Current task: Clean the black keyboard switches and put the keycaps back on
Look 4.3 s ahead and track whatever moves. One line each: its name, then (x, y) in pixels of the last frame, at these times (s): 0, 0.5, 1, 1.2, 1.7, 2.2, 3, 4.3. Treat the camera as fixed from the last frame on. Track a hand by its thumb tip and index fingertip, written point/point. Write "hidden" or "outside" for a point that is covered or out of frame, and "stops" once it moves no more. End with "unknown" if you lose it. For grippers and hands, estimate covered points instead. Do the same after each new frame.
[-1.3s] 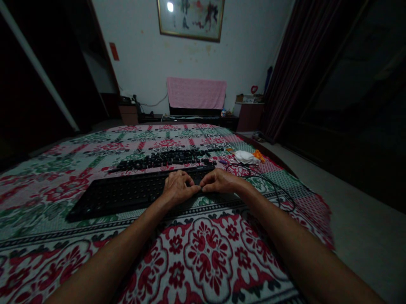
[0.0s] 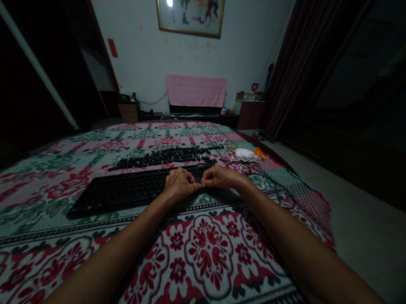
small black keycap: (201, 184) (199, 184) (199, 181) (197, 180) (196, 179) (195, 178) (195, 180) (193, 182)
left hand: (200, 185)/(193, 184) (196, 182)/(192, 184) (197, 182)/(196, 182) (195, 181)/(194, 182) (193, 180)/(194, 182) (191, 178)/(193, 181) (193, 180)/(194, 182) (186, 186)/(192, 185)
right hand: (203, 186)/(203, 187) (204, 189)/(202, 187) (204, 183)/(196, 182) (201, 184)/(194, 179) (201, 181)/(194, 177) (199, 179)/(195, 176) (203, 183)/(194, 181) (202, 183)/(195, 181)

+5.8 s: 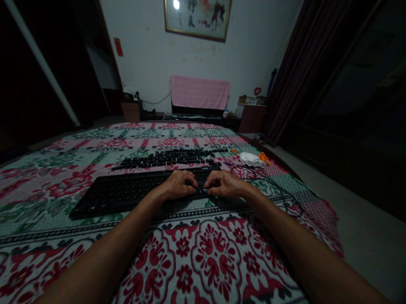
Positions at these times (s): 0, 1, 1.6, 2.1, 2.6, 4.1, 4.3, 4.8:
left hand: (193, 190)/(197, 187) (205, 190)/(200, 187) (201, 198)/(200, 186) (192, 199)/(193, 187) (185, 176)/(187, 176) (189, 173)/(192, 172) stops
right hand: (210, 192)/(205, 189) (210, 190)/(205, 190) (220, 175)/(216, 174) (217, 175)/(212, 175) (224, 171)/(218, 168) (220, 165)/(217, 163) (218, 162)/(216, 161) (218, 162)/(216, 162)

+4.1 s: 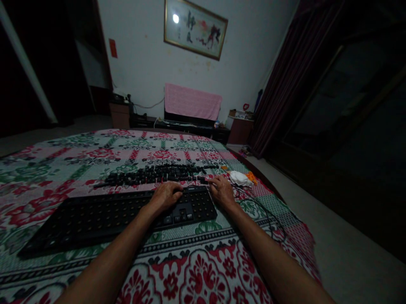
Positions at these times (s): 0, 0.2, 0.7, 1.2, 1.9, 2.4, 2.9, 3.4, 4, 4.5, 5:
small black keycap: (207, 182) (207, 180) (205, 181) (194, 184) (188, 188) (190, 191) (206, 200) (203, 208) (201, 215) stops
left hand: (180, 193)/(183, 191) (180, 193)/(183, 191) (180, 193)/(183, 191) (183, 192)/(186, 182) (185, 188)/(186, 189) (188, 190)/(187, 196) (188, 191)/(187, 196) (191, 196)/(190, 197) (196, 211)/(196, 213) stops
right hand: (211, 185)/(208, 183) (209, 181)/(207, 180) (209, 181)/(207, 181) (198, 186)/(195, 187) (193, 192)/(189, 187) (194, 195)/(188, 191) (207, 195)/(204, 200) (206, 211)/(202, 209) (204, 216)/(200, 213) stops

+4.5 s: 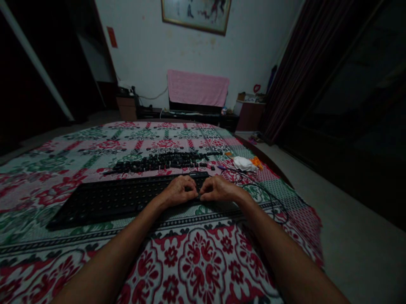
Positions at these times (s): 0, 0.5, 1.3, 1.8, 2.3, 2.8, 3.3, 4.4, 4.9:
black keyboard: (142, 198) (142, 198) (142, 198) (142, 198) (142, 198) (142, 198) (142, 197) (145, 189) (145, 186)
small black keycap: (199, 197) (199, 196) (199, 195) (198, 196) (198, 195) (197, 194) (195, 188) stops
left hand: (196, 194)/(196, 195) (196, 194)/(196, 196) (196, 194)/(196, 195) (197, 196)/(196, 198) (196, 196)/(196, 198) (194, 192)/(194, 191) (154, 177)/(159, 177) (155, 171)/(159, 170) (180, 170)/(180, 172)
right hand: (202, 199)/(201, 195) (202, 200)/(201, 196) (202, 200)/(201, 197) (202, 200)/(201, 197) (202, 201)/(200, 198) (203, 197)/(202, 194) (210, 185)/(214, 190) (211, 178)/(209, 181) (210, 177)/(209, 181)

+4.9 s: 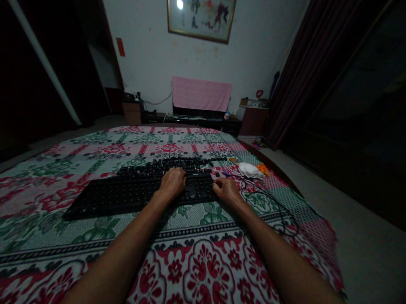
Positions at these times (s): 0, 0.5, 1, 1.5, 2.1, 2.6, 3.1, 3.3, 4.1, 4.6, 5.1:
small black keycap: (217, 175) (217, 175) (217, 175) (210, 194) stops
left hand: (184, 177)/(184, 178) (201, 180)/(203, 176) (200, 182)/(202, 176) (200, 184)/(202, 180) (210, 193)/(206, 186) (209, 194)/(206, 186) (209, 196)/(205, 187) (208, 194)/(206, 186) (196, 179)/(200, 179) stops
right hand: (215, 184)/(214, 189) (220, 177)/(216, 178) (219, 175)/(218, 177) (215, 196)/(210, 193) (212, 198)/(208, 196) (213, 198)/(209, 197) (213, 196)/(210, 195) (212, 195)/(210, 195) (213, 173)/(209, 170) stops

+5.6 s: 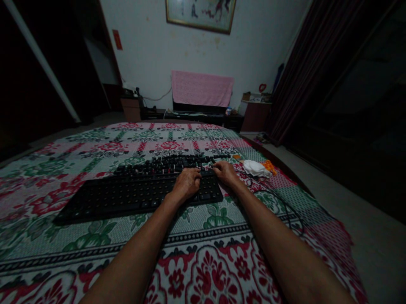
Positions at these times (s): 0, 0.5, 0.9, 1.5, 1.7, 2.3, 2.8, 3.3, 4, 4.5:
long black keycap: (214, 168) (205, 172) (204, 175) (203, 177) (203, 177) (208, 177) (218, 188) stops
left hand: (199, 179)/(203, 178) (202, 177)/(202, 174) (201, 174)/(202, 177) (200, 175)/(201, 179) (200, 175)/(201, 181) (204, 177)/(203, 183) (204, 181)/(205, 184) (212, 187)/(214, 186) (213, 189)/(216, 189) (212, 192)/(218, 190)
right hand: (215, 169)/(212, 167) (211, 176)/(207, 170) (209, 179)/(207, 174) (204, 185)/(206, 178) (204, 183)/(205, 176) (211, 185)/(205, 176) (224, 198)/(216, 191) (226, 199)/(218, 194) (224, 199)/(216, 192) (222, 200)/(217, 193)

